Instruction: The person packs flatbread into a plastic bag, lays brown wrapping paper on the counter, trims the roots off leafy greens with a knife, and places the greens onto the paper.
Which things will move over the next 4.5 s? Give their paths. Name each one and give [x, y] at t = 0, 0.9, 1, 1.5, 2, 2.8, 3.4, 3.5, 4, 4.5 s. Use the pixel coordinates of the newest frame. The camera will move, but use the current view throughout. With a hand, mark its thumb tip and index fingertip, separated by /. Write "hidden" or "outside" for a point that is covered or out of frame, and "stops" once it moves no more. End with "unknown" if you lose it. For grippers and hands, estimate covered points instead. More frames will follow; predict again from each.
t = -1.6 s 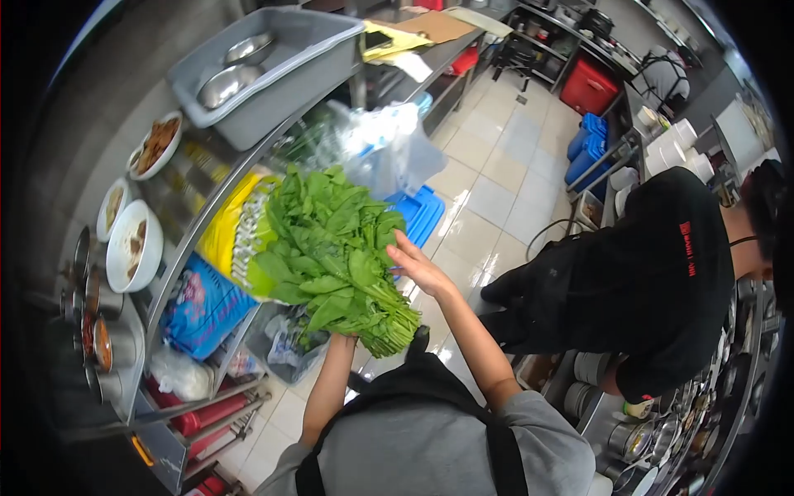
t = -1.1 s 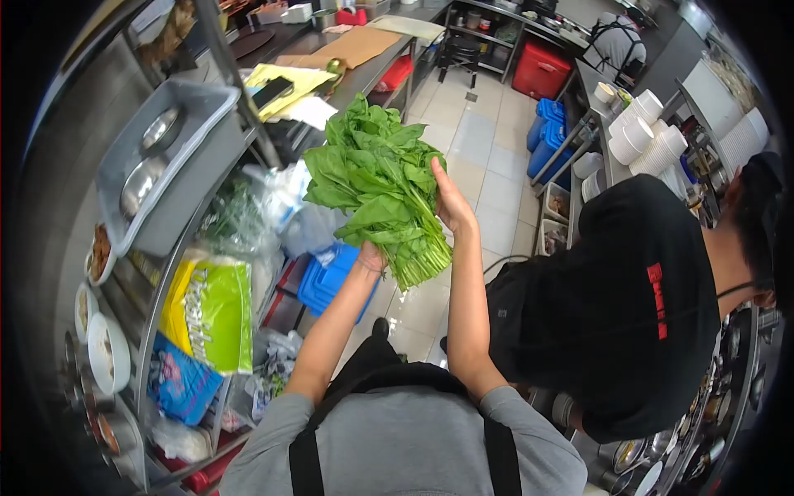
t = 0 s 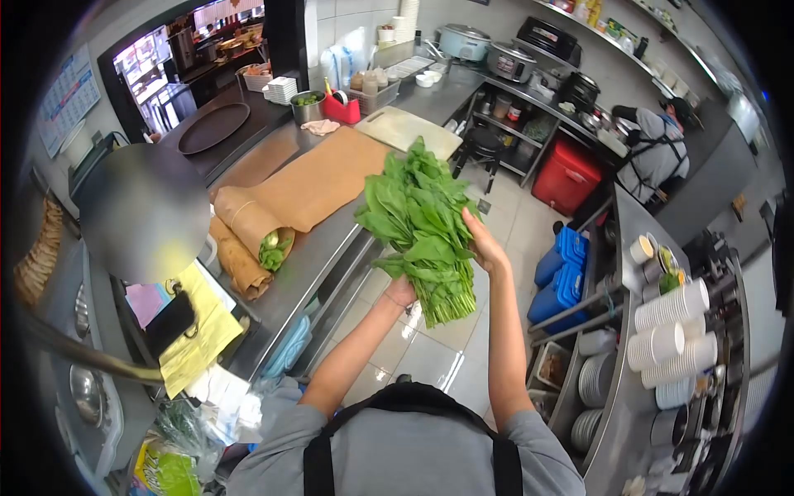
bunch of leafy greens: [423, 231] [334, 140] [339, 145] [338, 143] [343, 139] [335, 154] stops
left hand: [411, 252]/[433, 244] [333, 143]/[341, 145] [340, 147]/[345, 151] [346, 138]/[346, 149] [342, 145]/[334, 152] [317, 143]/[317, 148] [314, 180]/[313, 182] [316, 184]/[314, 187] [330, 154]/[324, 145] [329, 170]/[323, 165]
right hand: [465, 213]/[465, 216] [345, 131]/[338, 132] [347, 136]/[340, 138] [353, 148]/[347, 147] [384, 141]/[379, 141] [352, 136]/[343, 130] [354, 115]/[349, 112] [355, 116]/[349, 113] [341, 131]/[339, 129] [345, 118]/[343, 116]

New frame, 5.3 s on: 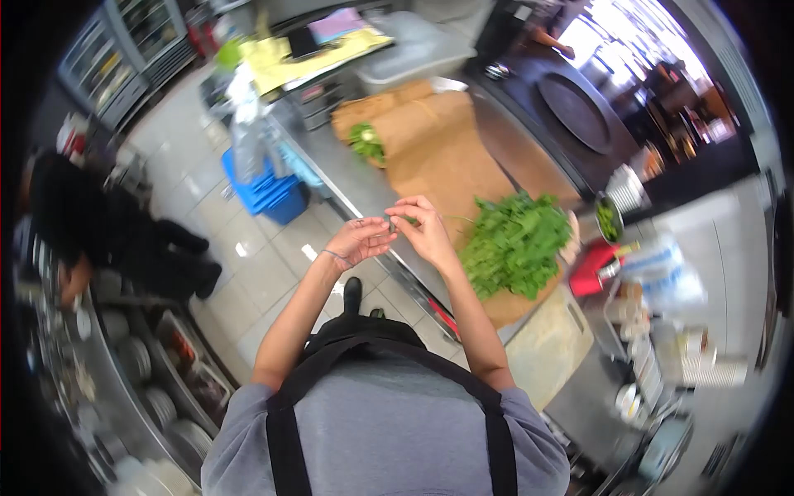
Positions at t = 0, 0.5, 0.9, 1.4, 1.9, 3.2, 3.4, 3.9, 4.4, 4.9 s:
single green leaf with stem: [418, 219] [418, 219] [418, 219] [418, 219] hidden [438, 184] [520, 161] hidden hidden hidden
small dark vegetable scrap: [392, 227] [232, 206] hidden hidden hidden hidden hidden hidden hidden hidden
left hand: [383, 224]/[386, 223] [202, 210]/[223, 207] [133, 190]/[169, 190] [146, 164]/[156, 171] [155, 153]/[162, 158] [406, 202]/[415, 192] [443, 204]/[452, 188] [496, 248]/[510, 227] [505, 264]/[525, 241] [492, 247]/[486, 216]
right hand: [394, 221]/[392, 214] [225, 205]/[222, 201] [149, 198]/[147, 196] [178, 87]/[179, 86] [184, 102]/[185, 101] [451, 201]/[456, 194] [512, 185]/[520, 188] [532, 231]/[540, 228] [526, 310]/[536, 308] [523, 304]/[547, 302]

